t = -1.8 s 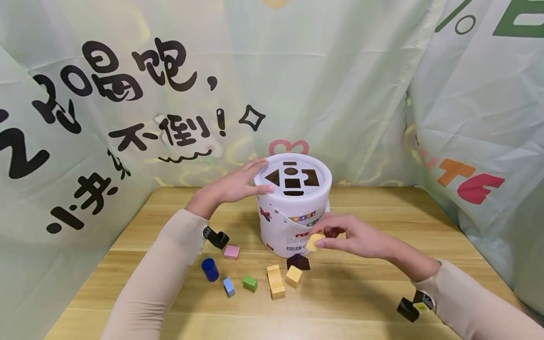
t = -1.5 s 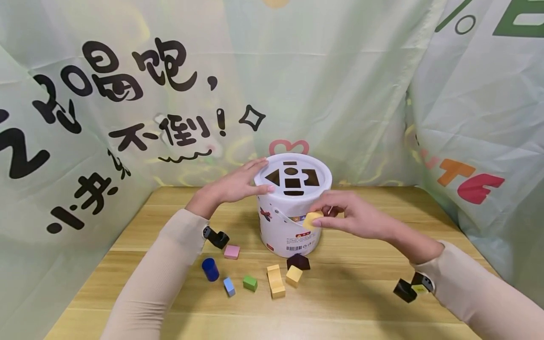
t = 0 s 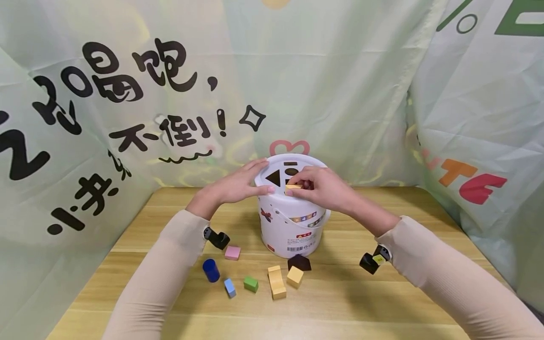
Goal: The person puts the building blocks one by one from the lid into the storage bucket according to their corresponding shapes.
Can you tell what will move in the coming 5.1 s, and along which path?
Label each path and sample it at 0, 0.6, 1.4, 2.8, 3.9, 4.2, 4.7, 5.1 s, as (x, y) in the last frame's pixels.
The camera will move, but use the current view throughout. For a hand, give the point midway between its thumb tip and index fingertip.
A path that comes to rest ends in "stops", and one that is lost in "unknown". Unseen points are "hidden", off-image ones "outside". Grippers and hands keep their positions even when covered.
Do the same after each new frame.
yellow wooden cube block: (295, 277) (295, 277) (295, 277) (295, 277) (294, 278) (295, 278) (299, 259) (306, 233)
right hand: (292, 192) (298, 189) (315, 218) (299, 273) (293, 281) (296, 278) (299, 260) (306, 235)

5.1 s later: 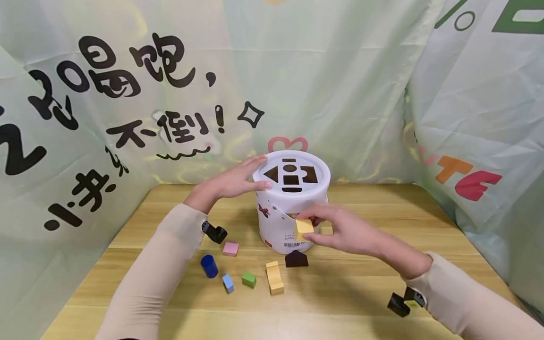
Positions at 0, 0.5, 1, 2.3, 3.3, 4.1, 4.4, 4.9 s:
yellow wooden cube block: (304, 229) (302, 199) (298, 173) (291, 178) hidden hidden hidden hidden
right hand: (304, 231) (304, 200) (299, 172) (293, 178) (297, 173) (328, 190) (331, 209) (326, 235)

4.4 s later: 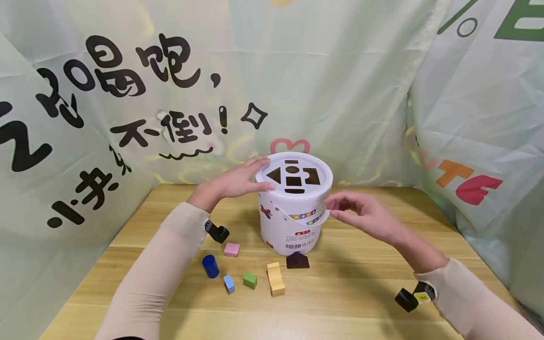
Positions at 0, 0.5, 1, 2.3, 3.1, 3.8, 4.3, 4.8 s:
dark purple triangular block: (298, 262) (298, 262) (298, 262) (290, 265) (296, 275) (297, 285) (298, 284) (302, 270)
right hand: (334, 210) (328, 236) (316, 252) (299, 268) (298, 278) (299, 290) (300, 287) (304, 273)

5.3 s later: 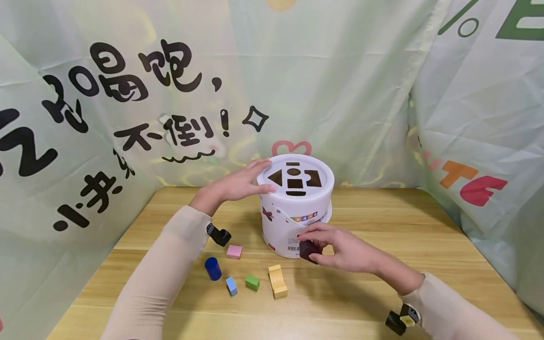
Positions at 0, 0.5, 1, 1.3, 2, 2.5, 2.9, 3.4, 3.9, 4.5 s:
dark purple triangular block: (309, 250) (308, 228) (299, 203) (293, 180) (280, 166) (276, 174) hidden hidden hidden hidden
right hand: (309, 252) (308, 229) (299, 202) (292, 179) (278, 168) (275, 176) (278, 171) (290, 173) (300, 193) (305, 231)

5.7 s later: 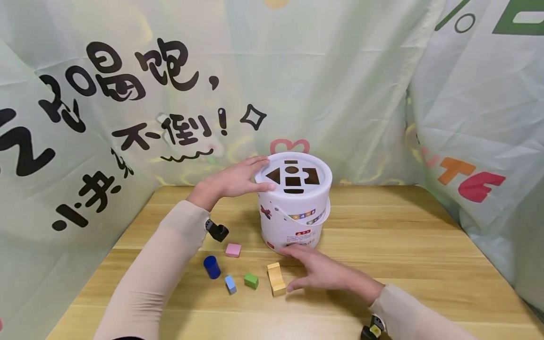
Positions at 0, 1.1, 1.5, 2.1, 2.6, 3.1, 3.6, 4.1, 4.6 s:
yellow wooden arch block: (276, 280) (290, 270) (302, 256) (316, 222) (324, 189) (319, 171) (313, 169) (311, 172) (310, 174)
right hand: (286, 271) (295, 268) (306, 253) (319, 222) (325, 189) (318, 169) (313, 166) (309, 171) (310, 175)

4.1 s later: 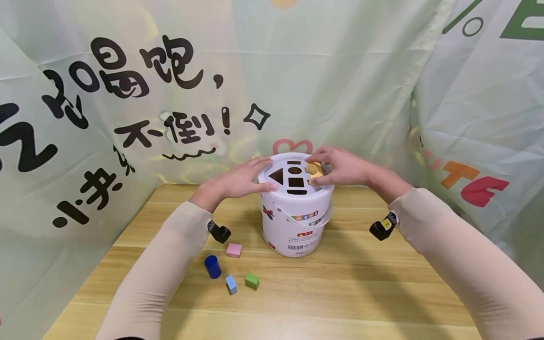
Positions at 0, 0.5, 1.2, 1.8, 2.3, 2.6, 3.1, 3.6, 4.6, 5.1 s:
right hand: (313, 172) (313, 176) (320, 176) (325, 178) stops

